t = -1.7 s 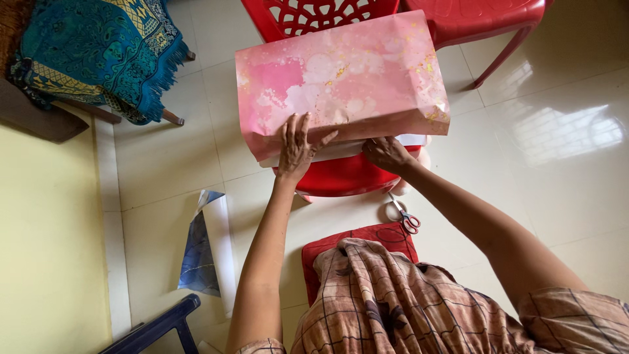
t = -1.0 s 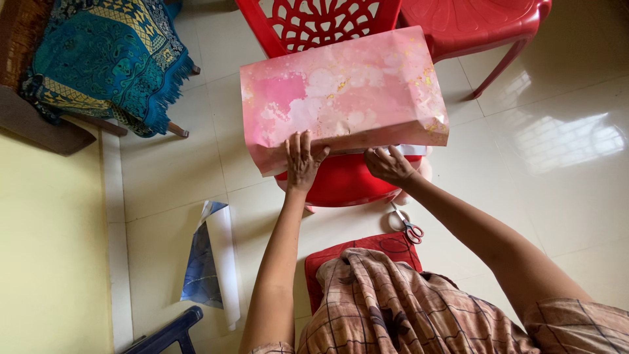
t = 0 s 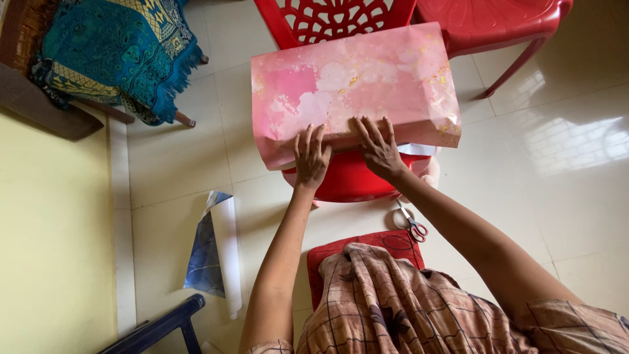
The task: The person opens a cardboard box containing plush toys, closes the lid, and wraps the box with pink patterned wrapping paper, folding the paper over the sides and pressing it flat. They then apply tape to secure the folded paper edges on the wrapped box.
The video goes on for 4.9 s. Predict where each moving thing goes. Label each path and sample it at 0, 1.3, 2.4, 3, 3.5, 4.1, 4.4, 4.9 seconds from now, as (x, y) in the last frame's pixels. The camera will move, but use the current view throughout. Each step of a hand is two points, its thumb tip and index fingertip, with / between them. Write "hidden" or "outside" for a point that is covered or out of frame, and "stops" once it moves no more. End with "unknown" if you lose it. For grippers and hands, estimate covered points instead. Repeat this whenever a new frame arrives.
left hand: (330, 148)/(326, 150) (323, 152)/(325, 139) (348, 152)/(334, 133) (342, 151)/(340, 153) (343, 151)/(341, 151) (342, 152)/(342, 155) (343, 153)/(342, 156) (348, 152)/(344, 151)
right hand: (362, 150)/(364, 150) (357, 152)/(354, 145) (360, 156)/(351, 150) (407, 151)/(406, 144) (420, 148)/(419, 146) (424, 143)/(425, 135) (431, 147)/(444, 141) (371, 156)/(372, 126)

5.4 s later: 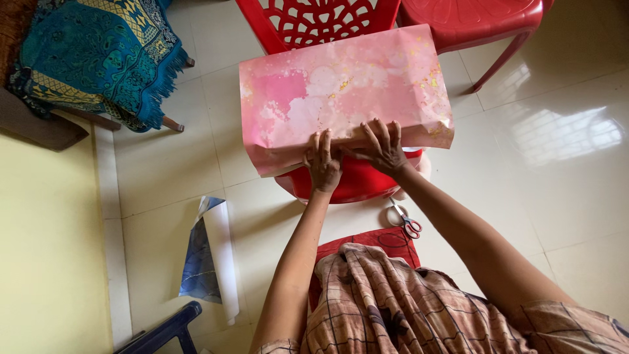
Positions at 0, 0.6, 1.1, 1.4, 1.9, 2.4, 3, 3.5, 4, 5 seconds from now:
left hand: (342, 149)/(334, 139) (286, 162)/(273, 154) (278, 173)/(268, 166) (246, 168)/(240, 166) (295, 140)/(297, 127) (246, 153)/(238, 155) (243, 167)/(231, 143) (342, 139)/(338, 140) (342, 147)/(338, 149) (340, 146)/(338, 144)
right hand: (364, 147)/(347, 143) (360, 150)/(347, 146) (359, 150)/(347, 147) (360, 149)/(348, 146) (361, 149)/(346, 146) (361, 147)/(343, 145) (360, 146)/(344, 143) (361, 149)/(348, 145) (366, 144)/(363, 141) (367, 150)/(364, 147)

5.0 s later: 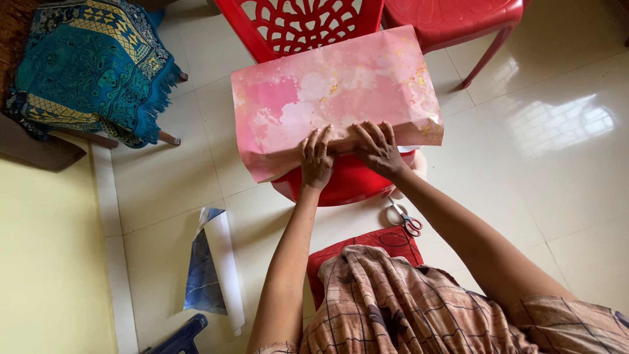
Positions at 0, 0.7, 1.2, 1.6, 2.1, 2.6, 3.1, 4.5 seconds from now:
right hand: (359, 153)/(357, 150) (358, 152)/(356, 147) (359, 151)/(356, 149) (371, 153)/(362, 148) (392, 143)/(386, 137) (390, 148)/(391, 137) (354, 133)/(362, 131) outside

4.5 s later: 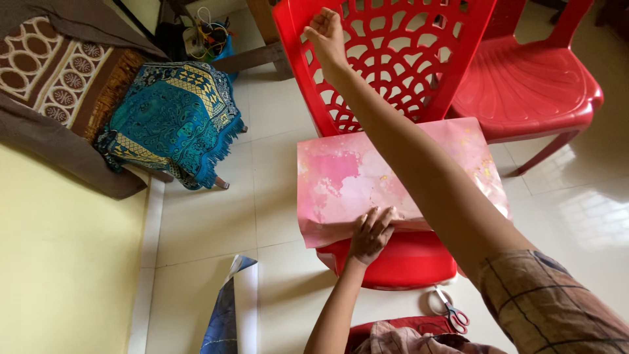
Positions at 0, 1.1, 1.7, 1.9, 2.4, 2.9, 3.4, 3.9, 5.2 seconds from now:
pink patterned wrapping paper: (388, 183) (402, 183) (405, 179) (405, 178) (405, 179) (402, 182) (402, 184) (401, 183) (397, 178)
right hand: (308, 26)/(320, 8) (276, 1)/(317, 11) (279, 3)/(322, 12) (279, 6)/(323, 9) (279, 6)/(319, 8) (279, 10)/(317, 13) (312, 13)/(313, 7) (319, 4)/(319, 9) (320, 3)/(317, 10)

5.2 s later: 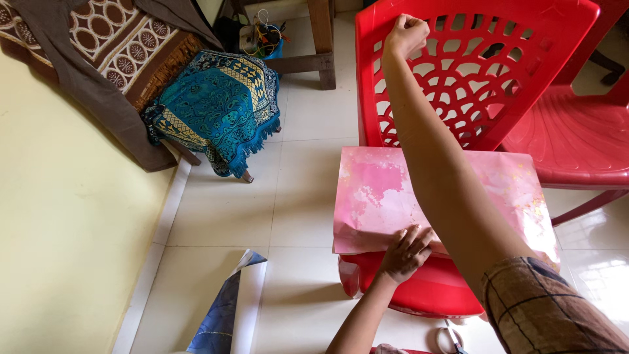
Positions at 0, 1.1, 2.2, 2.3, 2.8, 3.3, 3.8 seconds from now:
right hand: (403, 17)/(399, 23) (404, 22)/(405, 26) (395, 26)/(404, 19) (395, 24)/(405, 17) (386, 26)/(398, 19) (382, 31)/(397, 23) (396, 27)/(401, 23)

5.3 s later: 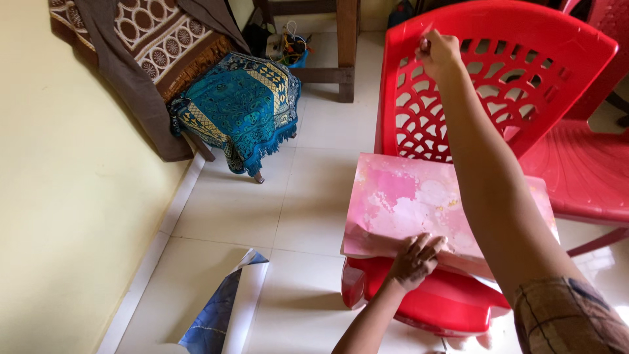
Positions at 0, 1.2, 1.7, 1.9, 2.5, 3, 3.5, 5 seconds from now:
pink patterned wrapping paper: (447, 214) (444, 212) (445, 213) (456, 211) (492, 195) (495, 209) (489, 207) (500, 203)
piece of clear tape: (425, 44) (423, 44) (456, 112) (471, 144) (527, 264) (492, 272) (480, 256) (478, 259)
left hand: (433, 259)/(430, 259) (435, 260)/(433, 258) (436, 254)/(437, 252) (436, 250)/(438, 244) (471, 239)/(472, 228) (474, 241)/(473, 236) (467, 240)/(465, 237) (477, 255)/(471, 253)
right hand: (429, 32)/(428, 39) (429, 13)/(428, 22) (431, 2)/(431, 11) (460, 39)/(459, 46) (524, 278)/(524, 283) (491, 285)/(499, 293) (474, 272)/(483, 279) (469, 266)/(477, 273)

